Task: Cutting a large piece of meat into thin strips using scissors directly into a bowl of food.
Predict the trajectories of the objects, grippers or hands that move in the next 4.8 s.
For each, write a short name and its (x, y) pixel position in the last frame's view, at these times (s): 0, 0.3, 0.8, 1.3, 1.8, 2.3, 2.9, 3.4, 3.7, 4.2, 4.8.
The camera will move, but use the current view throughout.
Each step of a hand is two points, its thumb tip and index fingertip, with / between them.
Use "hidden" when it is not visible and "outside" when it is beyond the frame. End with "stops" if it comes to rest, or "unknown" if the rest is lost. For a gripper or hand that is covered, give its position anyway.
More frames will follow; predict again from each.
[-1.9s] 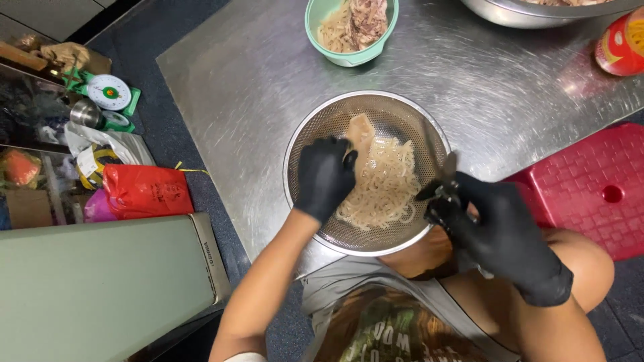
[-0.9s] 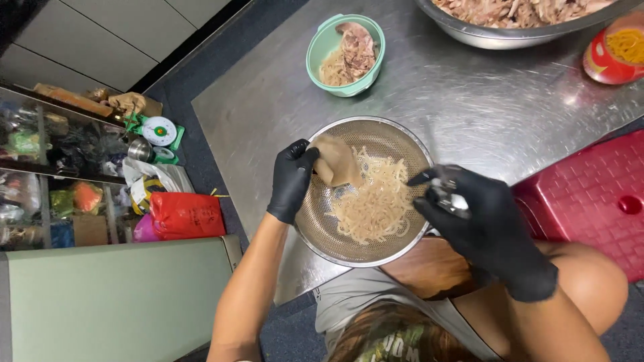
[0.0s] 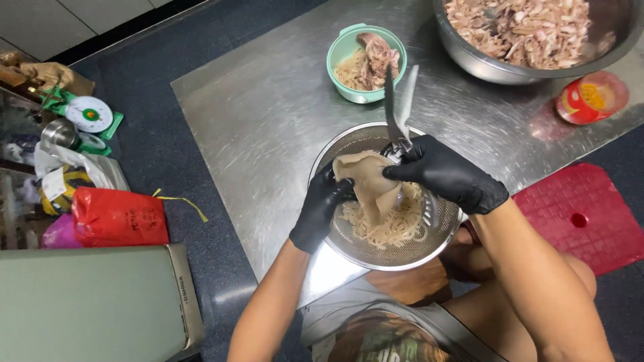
metal kitchen scissors: (401, 143) (397, 157) (415, 151) (431, 159) (443, 242) (435, 248) (430, 243) (433, 249) stops
pale sheet of pork skin: (368, 184) (361, 185) (379, 185) (383, 172) (386, 160) (402, 173) (418, 189) (415, 193) (422, 206) (424, 217) (421, 217)
left hand: (358, 180)/(351, 157) (331, 153)/(338, 155) (368, 154)/(363, 153) (365, 144)/(359, 145) (366, 126)/(355, 154) (376, 139)/(375, 160) (395, 156)/(390, 177) (393, 156)/(389, 177) (404, 173)/(401, 184) (408, 185)/(411, 183) (415, 190)/(421, 182)
right hand: (370, 171)/(396, 184) (382, 185)/(397, 194) (386, 181)/(400, 183) (409, 174)/(418, 180) (439, 254)/(449, 268) (428, 260)/(447, 274) (421, 252)/(438, 264) (431, 257)/(447, 275) (425, 259)/(443, 272) (427, 255)/(445, 270) (425, 257)/(448, 275)

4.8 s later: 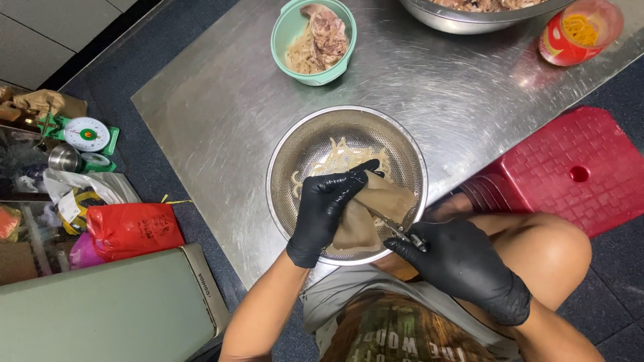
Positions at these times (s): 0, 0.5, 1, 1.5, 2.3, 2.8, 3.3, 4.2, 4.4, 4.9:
metal kitchen scissors: (399, 232) (400, 235) (398, 171) (362, 177) (377, 171) (401, 177) (425, 159) (346, 196) (340, 195) (344, 189)
pale sheet of pork skin: (372, 208) (364, 195) (353, 201) (323, 208) (363, 205) (389, 215) (401, 193) (316, 216) (318, 222) (325, 210)
pale pork skin offcut: hidden hidden hidden hidden (257, 195) (275, 196) hidden hidden hidden hidden
left hand: (361, 180)/(372, 168) (349, 172)/(345, 192) (345, 192)/(347, 151) (308, 160)/(310, 127) (323, 176)/(337, 156) (336, 182)/(353, 160) (329, 155)/(332, 145) (308, 210)/(276, 199) (314, 222)/(311, 219) (336, 204)/(328, 201)
right hand: (392, 243)/(419, 258) (395, 249)/(407, 247) (381, 194)/(384, 172) (352, 198)/(347, 190) (379, 190)/(370, 191) (402, 204)/(396, 206) (411, 186)/(422, 193) (343, 215)/(349, 215) (339, 219)/(346, 224) (340, 211)/(342, 203)

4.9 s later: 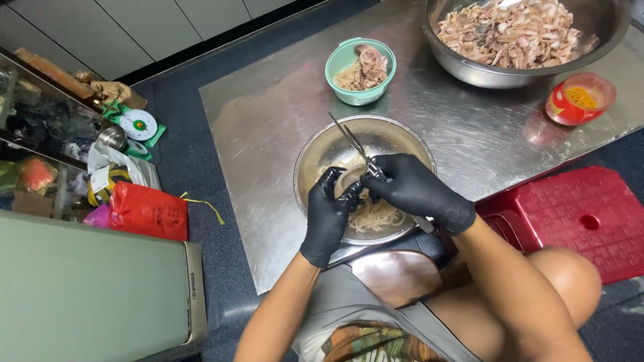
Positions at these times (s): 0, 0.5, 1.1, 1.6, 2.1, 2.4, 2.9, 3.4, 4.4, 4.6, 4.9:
metal kitchen scissors: (370, 165) (407, 167) (406, 170) (409, 180) (415, 183) (416, 184) (411, 195) stops
pale sheet of pork skin: (350, 180) (346, 135) (351, 142) (350, 144) (358, 154) (368, 163) (350, 159) (351, 162) (368, 171) (366, 170) (349, 158)
left hand: (361, 177)/(354, 173) (347, 131)/(345, 131) (358, 137)/(358, 135) (352, 140)/(357, 144) (365, 151)/(366, 159) (374, 159)/(377, 165) (349, 150)/(354, 154) (352, 153)/(357, 157) (376, 167)/(367, 182) (373, 165)/(373, 173) (349, 151)/(353, 153)
right hand: (363, 181)/(365, 179) (400, 181)/(417, 178) (394, 181)/(421, 191) (396, 192)/(424, 199) (404, 196)/(429, 200) (406, 195)/(426, 193) (401, 208)/(428, 215) (397, 204)/(420, 206) (402, 203)/(425, 204) (402, 201)/(422, 203) (399, 209)/(424, 212)

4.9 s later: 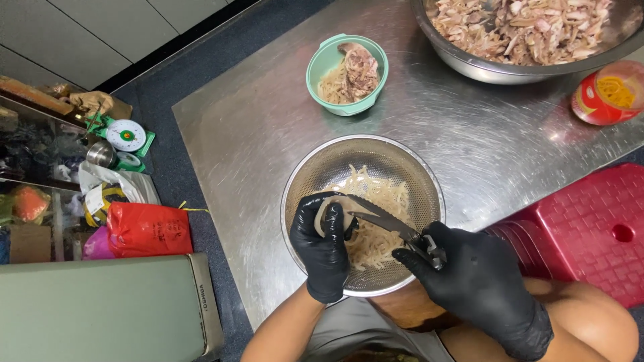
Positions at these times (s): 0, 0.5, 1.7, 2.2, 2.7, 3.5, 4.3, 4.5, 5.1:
pale sheet of pork skin: (334, 210) (340, 215) (356, 225) (342, 215) (339, 216) (354, 228) (341, 217) (340, 217) (346, 222)
left hand: (333, 203)/(339, 201) (341, 207)/(351, 208) (365, 219)/(371, 223) (346, 210)/(353, 209) (340, 210)/(348, 209) (359, 222)/(359, 241) (340, 213)/(350, 210) (340, 213)/(348, 211) (353, 217)/(371, 220)

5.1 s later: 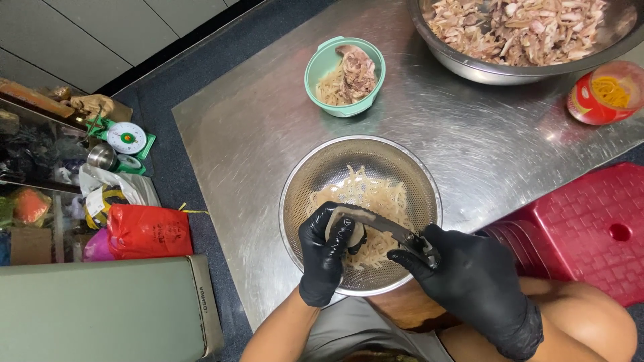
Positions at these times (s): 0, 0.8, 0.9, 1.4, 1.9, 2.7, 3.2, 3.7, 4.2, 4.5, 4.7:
left hand: (350, 216)/(369, 219) (342, 212)/(345, 210) (339, 213)/(343, 209) (339, 216)/(344, 213) (345, 221)/(364, 223) (352, 218)/(364, 227) (342, 214)/(351, 213) (347, 224)/(359, 222) (341, 217)/(355, 219) (345, 219)/(364, 223) (341, 219)/(360, 223)

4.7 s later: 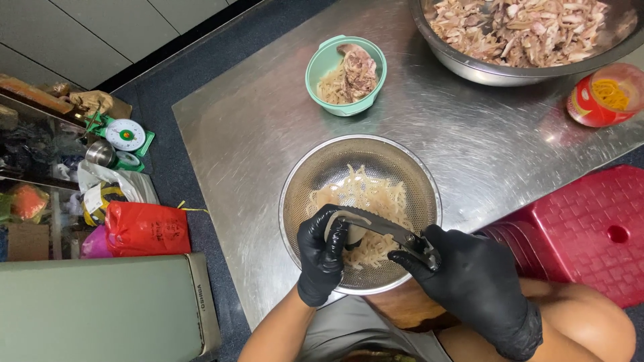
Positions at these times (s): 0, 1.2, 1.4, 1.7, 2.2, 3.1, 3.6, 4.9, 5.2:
pale sheet of pork skin: (342, 221) (348, 234) (328, 217) (334, 222) (332, 219) (343, 226) (350, 231) (331, 221) (339, 227)
left hand: (342, 217)/(360, 221) (356, 229)/(359, 254) (338, 215)/(342, 211) (347, 217)/(348, 213) (338, 216)/(345, 215) (351, 224)/(367, 224) (355, 231)/(373, 236) (341, 218)/(351, 216) (348, 228)/(364, 227)

